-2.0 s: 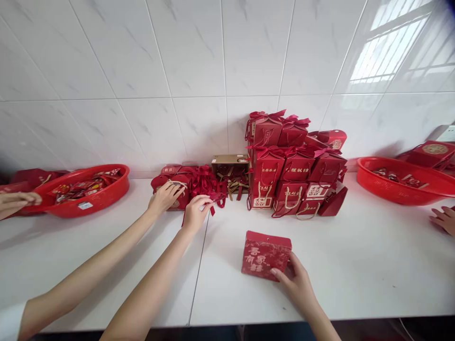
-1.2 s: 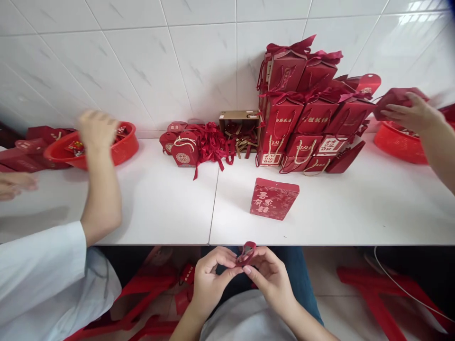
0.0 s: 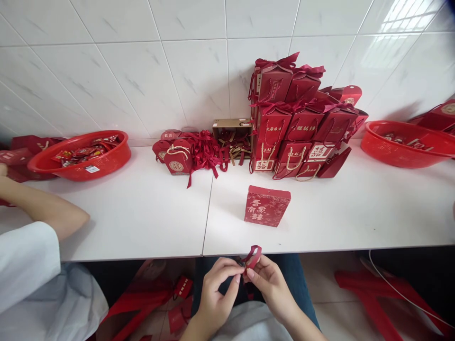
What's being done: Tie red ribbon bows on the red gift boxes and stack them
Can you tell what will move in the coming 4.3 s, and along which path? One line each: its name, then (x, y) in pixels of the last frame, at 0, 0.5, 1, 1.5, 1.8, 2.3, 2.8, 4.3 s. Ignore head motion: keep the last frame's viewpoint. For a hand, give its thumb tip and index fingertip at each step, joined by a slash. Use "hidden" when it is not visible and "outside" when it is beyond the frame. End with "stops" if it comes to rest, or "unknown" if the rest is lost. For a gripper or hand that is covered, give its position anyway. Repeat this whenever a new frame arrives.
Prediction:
flat red floral gift box: (267, 206) (267, 206) (267, 206) (267, 206) (271, 206) (273, 218) (270, 223) (276, 235)
short dark red ribbon loop: (252, 258) (246, 263) (249, 257) (295, 231) (311, 214) (285, 212) (281, 209) (263, 250)
left hand: (237, 275)/(246, 273) (239, 276)/(247, 273) (238, 269)/(244, 271) (244, 221)/(237, 203) (265, 199)/(255, 172) (266, 210)/(269, 209) (268, 212)/(270, 211) (255, 244)/(266, 240)
right hand: (248, 270)/(245, 268) (246, 276)/(243, 274) (245, 271)/(242, 270) (284, 242)/(282, 237) (298, 220)/(299, 220) (279, 219)/(278, 216) (280, 214)/(279, 216) (274, 247)/(284, 235)

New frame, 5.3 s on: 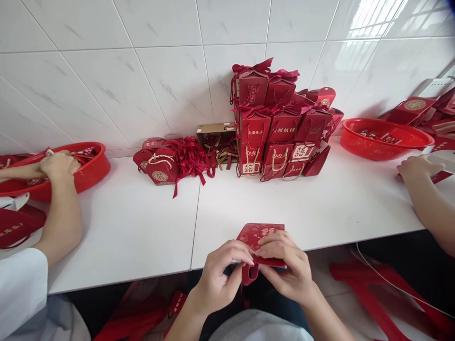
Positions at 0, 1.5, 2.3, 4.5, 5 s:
flat red floral gift box: (261, 243) (260, 241) (255, 238) (269, 64) (269, 64)
short dark red ribbon loop: (250, 272) (261, 266) (271, 242) hidden hidden
left hand: (245, 265)/(253, 267) (251, 254)/(254, 256) (252, 251)/(242, 220) (211, 253)/(213, 241) (172, 177)/(142, 170)
right hand: (260, 261)/(261, 259) (265, 255)/(259, 255) (272, 245)/(269, 251) (285, 205)/(282, 207) unknown

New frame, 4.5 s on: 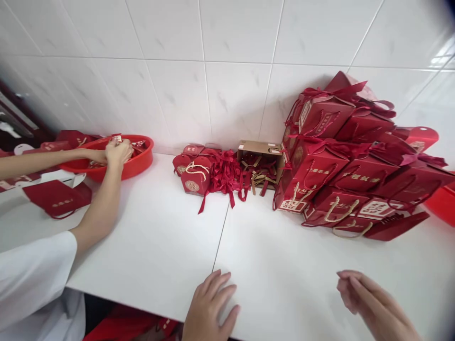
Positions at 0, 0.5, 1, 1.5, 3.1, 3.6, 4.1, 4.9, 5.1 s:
red gift box with gold rope handles: (195, 178) (194, 176) (233, 226) (273, 293) (280, 297) stops
left hand: (230, 307)/(235, 290) (206, 189)/(181, 175) (227, 242)/(202, 204) (259, 333)/(243, 256) unknown

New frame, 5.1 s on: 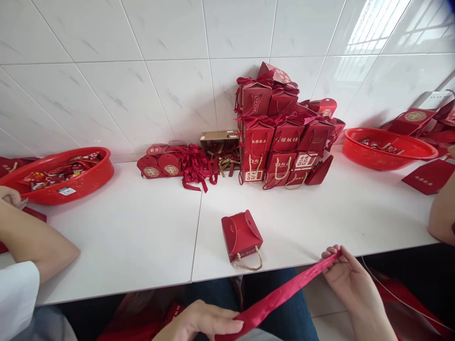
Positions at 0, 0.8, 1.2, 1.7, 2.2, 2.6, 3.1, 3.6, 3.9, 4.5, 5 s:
red gift box with gold rope handles: (242, 236) (242, 236) (242, 236) (244, 246) (246, 245) (246, 246) (243, 247) (242, 247) (241, 249) stops
long red satin ribbon: (277, 297) (269, 301) (307, 266) (276, 257) (265, 261) (258, 257) (258, 256) (299, 245) (266, 251) (232, 238) (227, 238)
right hand: (338, 247)/(340, 248) (355, 243)/(358, 248) (339, 234)/(344, 250) (272, 238)/(280, 262) (259, 239)/(269, 262) (253, 242)/(264, 266) (258, 237)/(256, 230) (358, 246)/(340, 253) (273, 232)/(269, 248) (240, 238)/(242, 257) (232, 240)/(236, 257)

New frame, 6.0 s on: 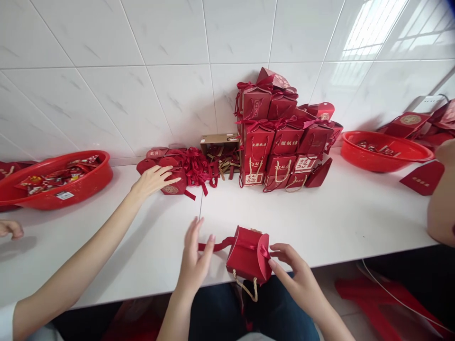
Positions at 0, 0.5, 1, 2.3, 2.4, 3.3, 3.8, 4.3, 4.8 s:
long red satin ribbon: (226, 243) (247, 244) (248, 244) (245, 244) (245, 243) (247, 239) (248, 241) (249, 245) (249, 213)
left hand: (213, 235)/(205, 219) (237, 243)/(229, 233) (234, 249)/(218, 265) (214, 256)/(221, 270) (205, 247)/(211, 247) (189, 211)/(186, 211) (207, 204)/(203, 204) (222, 198)/(219, 200) (249, 213)/(244, 216)
right hand: (272, 260)/(269, 252) (261, 244)/(267, 247) (263, 245)/(281, 249) (278, 241)/(267, 240) (280, 238)/(273, 236) (292, 203)/(284, 200) (279, 200)/(275, 201) (279, 193)/(274, 202) (252, 221)/(244, 223)

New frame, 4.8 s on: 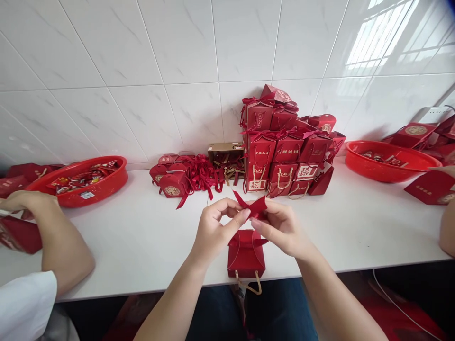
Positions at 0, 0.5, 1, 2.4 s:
long red satin ribbon: (249, 212) (239, 228) (242, 216) (246, 245)
left hand: (249, 212)/(245, 215) (232, 211)/(236, 199) (228, 215)/(219, 189) (235, 244)/(232, 250)
right hand: (250, 218)/(244, 220) (255, 221)/(240, 223) (261, 219)/(248, 215) (267, 242)/(268, 232)

